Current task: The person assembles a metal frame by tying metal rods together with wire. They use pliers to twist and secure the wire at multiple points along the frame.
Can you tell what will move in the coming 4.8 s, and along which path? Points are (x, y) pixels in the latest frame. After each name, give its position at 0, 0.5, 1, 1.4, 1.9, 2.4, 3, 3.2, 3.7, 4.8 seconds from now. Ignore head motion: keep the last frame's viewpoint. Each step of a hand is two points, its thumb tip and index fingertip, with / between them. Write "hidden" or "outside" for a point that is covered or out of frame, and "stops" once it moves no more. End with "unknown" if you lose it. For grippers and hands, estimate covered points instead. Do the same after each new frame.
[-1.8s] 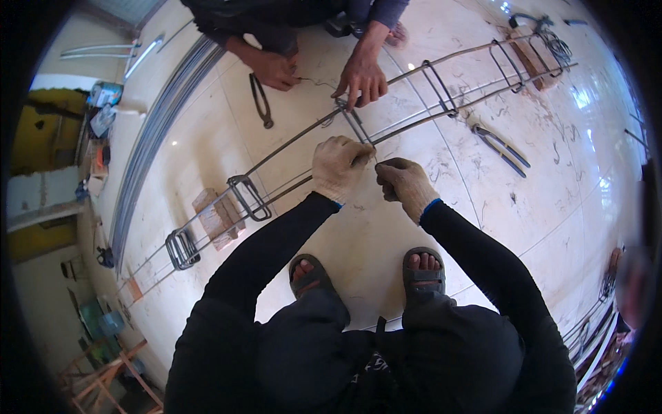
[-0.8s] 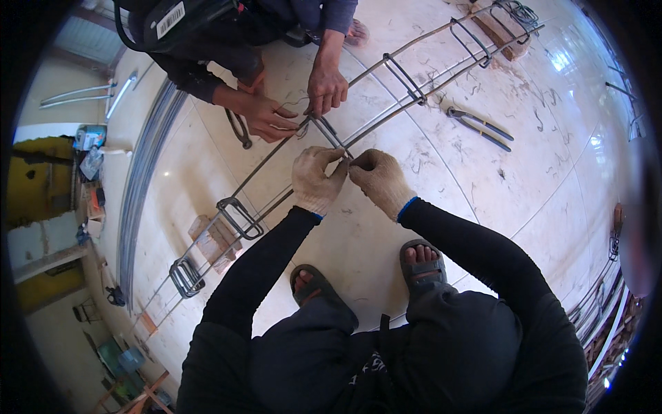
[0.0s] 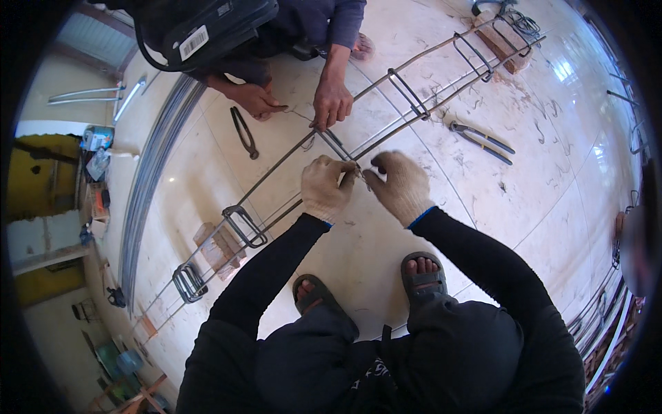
short piece of tie wire: (358, 170) (361, 170) (363, 170) (366, 171) (362, 168) (359, 165) (360, 166) (359, 166) (351, 166) (340, 176)
left hand: (354, 172)/(352, 166) (365, 169)/(359, 166) (360, 165)/(357, 160) (356, 168)/(354, 162) (351, 169)/(351, 163) (352, 168)/(352, 164) (354, 166)/(350, 164) (353, 166)/(351, 164) (347, 163)/(343, 160) (331, 181)/(331, 167)
right hand: (369, 174)/(375, 166) (310, 141)/(312, 137) (310, 142)/(313, 135) (311, 133)/(311, 124) (360, 157)/(340, 147) (361, 168)/(366, 177) (363, 171)/(366, 176) (360, 172)/(362, 177) (347, 173)/(349, 178) (350, 207)/(350, 182)

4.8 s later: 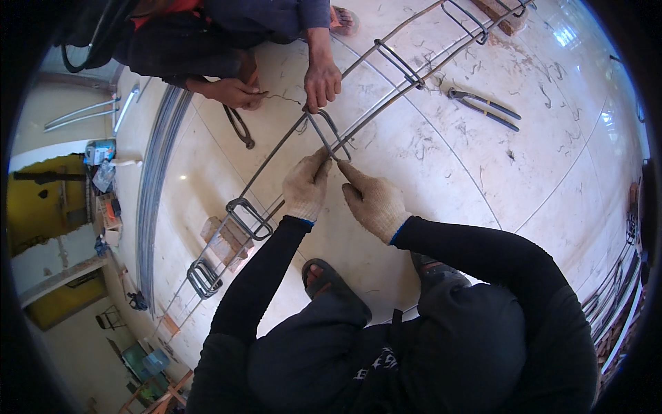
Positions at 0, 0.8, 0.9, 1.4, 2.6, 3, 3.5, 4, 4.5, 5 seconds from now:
rectangular steel stirrup: (327, 132) (330, 130) (329, 127) (326, 121) (351, 96) (355, 108) (340, 121) (339, 118) (346, 115) (344, 115)
left hand: (326, 163)/(325, 149) (361, 153)/(341, 150) (358, 150)/(341, 149) (353, 145)/(342, 146) (377, 139)/(368, 135) (388, 149)/(383, 143) (369, 140)/(363, 146) (368, 139)/(356, 146) (371, 142)/(365, 145) (370, 136)/(358, 141)
right hand: (347, 189)/(345, 162) (367, 145)/(351, 128) (369, 148)/(352, 130) (363, 142)/(353, 132) (267, 151)/(266, 148) (262, 155)/(263, 153) (255, 164)/(257, 162) (258, 163)/(259, 160) (253, 172)/(250, 167) (419, 201)/(410, 192)

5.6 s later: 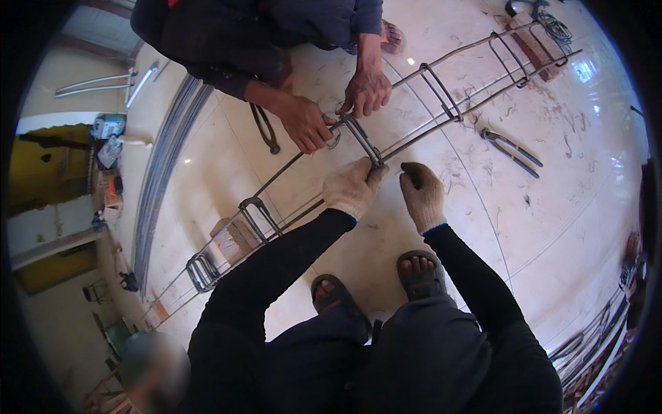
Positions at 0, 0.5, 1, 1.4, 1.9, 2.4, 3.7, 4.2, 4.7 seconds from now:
left hand: (384, 167)/(369, 170) (381, 172)/(367, 178) (384, 172)/(364, 179) (385, 174)/(366, 177) (378, 176)/(377, 164) (370, 164)/(366, 161) (364, 192)/(370, 166) (363, 184)/(372, 163) (366, 186)/(373, 166)
right hand: (405, 177)/(404, 168) (399, 175)/(395, 160) (384, 165)/(376, 155) (387, 168)/(382, 169) (387, 171)/(387, 174) (389, 174)/(384, 178) (374, 187)/(377, 191) (374, 178)/(381, 185) (379, 187)/(384, 179)

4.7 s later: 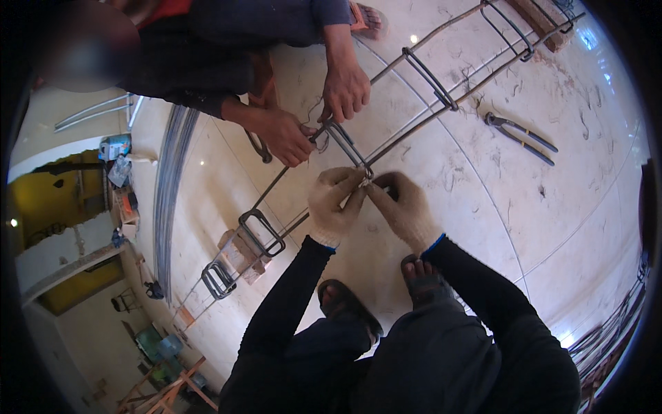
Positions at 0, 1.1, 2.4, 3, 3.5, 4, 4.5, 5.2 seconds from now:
short piece of tie wire: (366, 181) (366, 186) (375, 178) (374, 180) (382, 163) (391, 174) (379, 179) (376, 173)
left hand: (359, 190)/(362, 170) (364, 191)/(361, 176) (367, 185)/(373, 191) (364, 180)/(373, 189) (373, 188)/(362, 184) (379, 169)/(385, 158) (373, 165)/(378, 158) (356, 184)/(341, 163)
right hand: (371, 192)/(377, 180) (376, 195)/(378, 179) (387, 190)/(391, 187) (387, 186)/(383, 191) (400, 171)/(395, 177) (393, 177)/(394, 179) (416, 169)/(415, 170) (379, 190)/(381, 197)

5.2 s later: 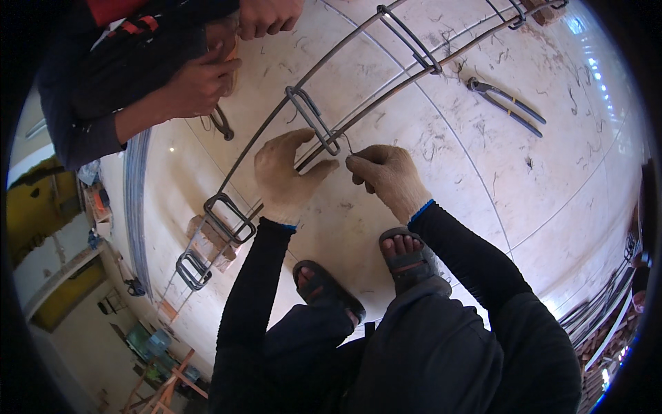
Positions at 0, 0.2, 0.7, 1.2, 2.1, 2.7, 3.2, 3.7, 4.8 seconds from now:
short piece of tie wire: (346, 143) (345, 145) (341, 151) (331, 147) (331, 140) (336, 147) (336, 148) (339, 150) (333, 148)
left hand: (325, 155)/(307, 134) (340, 148)/(321, 131) (332, 145)/(328, 135) (322, 156)/(331, 137) (321, 155)/(329, 137) (320, 148)/(306, 132) (317, 139)/(324, 134) (320, 141)/(324, 138) (326, 152)/(327, 146)
right hand: (350, 160)/(353, 169) (348, 161)/(352, 171) (338, 173)/(341, 174) (314, 173)/(319, 170) (329, 157)/(338, 147) (350, 154)/(355, 151) (341, 158)/(346, 159) (351, 163)/(356, 148) (332, 153)/(345, 160)

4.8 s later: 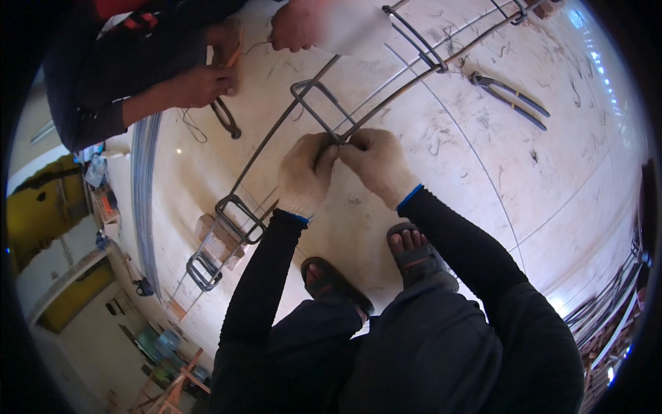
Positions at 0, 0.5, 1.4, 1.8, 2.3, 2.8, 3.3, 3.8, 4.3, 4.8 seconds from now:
pincer pliers with yellow and blue handles: (509, 97) (509, 97) (509, 97) (509, 97) (509, 97) (509, 97) (509, 97) (504, 92) (485, 152) (473, 140)
left hand: (333, 149)/(334, 144) (338, 145)/(341, 147) (341, 127)/(345, 150) (340, 125)/(347, 152) (342, 124)/(349, 147) (342, 125)/(348, 147) (338, 124)/(344, 143) (336, 126)/(344, 145) (346, 123)/(351, 138) (350, 123)/(354, 136)
right hand: (339, 150)/(352, 157) (358, 171)/(365, 152) (360, 151)/(360, 144) (358, 157)/(358, 153) (361, 165)/(362, 155) (351, 158)/(362, 149) (353, 142)/(356, 158) (516, 108)/(515, 92) (490, 174)/(493, 164) (463, 164)/(477, 159)

